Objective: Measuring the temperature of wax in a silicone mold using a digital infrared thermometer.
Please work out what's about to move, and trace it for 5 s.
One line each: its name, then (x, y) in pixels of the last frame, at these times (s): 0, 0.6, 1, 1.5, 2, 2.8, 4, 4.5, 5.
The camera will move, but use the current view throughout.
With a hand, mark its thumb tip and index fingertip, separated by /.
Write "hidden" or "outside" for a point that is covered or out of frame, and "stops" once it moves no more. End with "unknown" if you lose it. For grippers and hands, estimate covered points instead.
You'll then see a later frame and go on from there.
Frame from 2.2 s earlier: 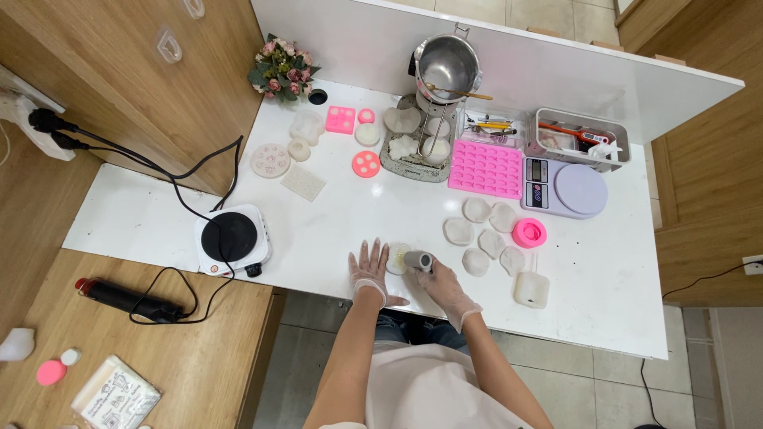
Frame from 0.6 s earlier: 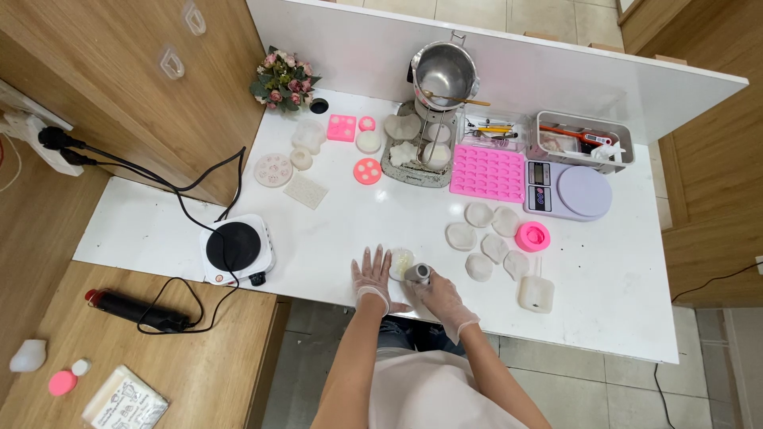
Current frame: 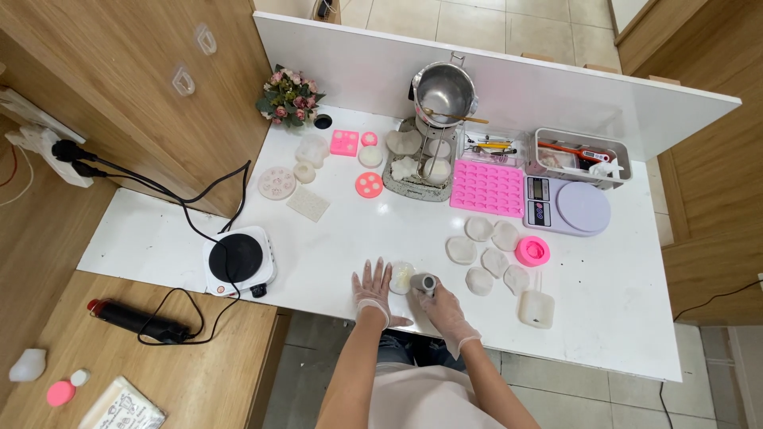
right hand: (417, 293)/(424, 277) (421, 287)/(428, 275) (414, 291)/(423, 275) (416, 293)/(423, 280) (416, 296)/(425, 285) (413, 295)/(425, 292) (421, 299)/(435, 282) stops

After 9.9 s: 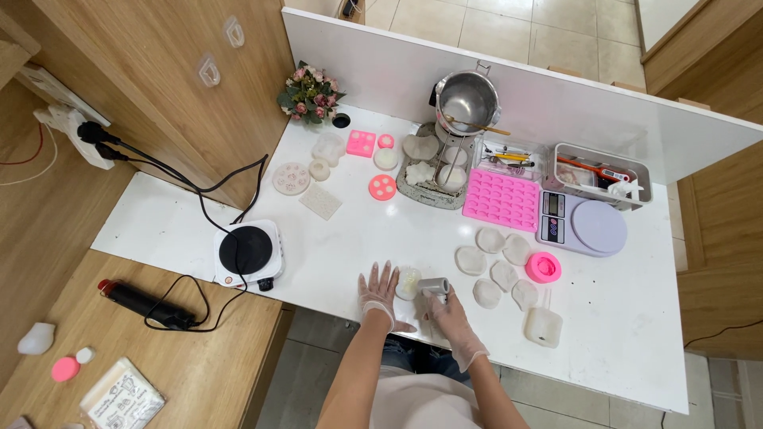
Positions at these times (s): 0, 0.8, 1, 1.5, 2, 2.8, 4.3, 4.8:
right hand: (428, 298)/(436, 291) (438, 284)/(440, 281) (439, 279)/(443, 275) (430, 297)/(442, 287) (425, 304)/(440, 286) (432, 302)/(440, 288) (434, 309)/(435, 292) (435, 309)/(434, 292)

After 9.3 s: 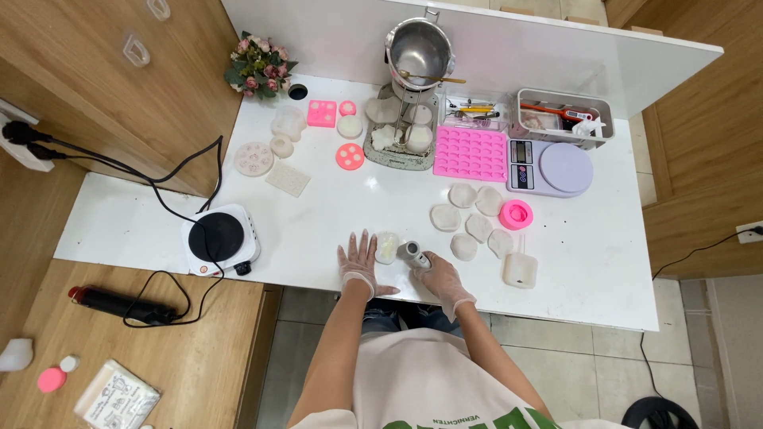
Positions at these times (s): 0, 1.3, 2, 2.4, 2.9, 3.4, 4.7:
right hand: (417, 271)/(421, 256) (410, 273)/(415, 268) (408, 268)/(416, 268) (408, 270)/(421, 268) (408, 271)/(423, 268) (405, 271)/(422, 267) (419, 255)/(427, 257)

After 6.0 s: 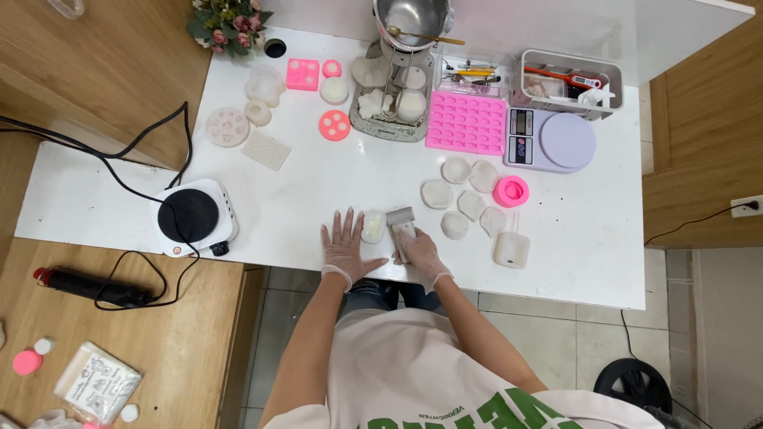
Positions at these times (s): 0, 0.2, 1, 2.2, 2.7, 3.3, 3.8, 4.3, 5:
grey and white infrared thermometer: (402, 224) (401, 225) (402, 227) (409, 231) (398, 226) (394, 227) (390, 237) (401, 244) (424, 244)
left hand: (385, 261)/(360, 214) (384, 263)/(360, 215) (384, 262)/(360, 216) (387, 261)/(362, 217) (388, 261)/(364, 216) (389, 262)/(364, 216) (389, 262)/(364, 217) (392, 258)/(365, 218) (394, 245)/(372, 222)
right hand: (392, 234)/(405, 232) (396, 233)/(406, 233) (398, 237)/(409, 236) (400, 242)/(417, 235) (400, 243)/(404, 226) (398, 244)/(400, 226) (394, 252)/(397, 235) (402, 260)/(408, 244) (420, 263)/(432, 244)

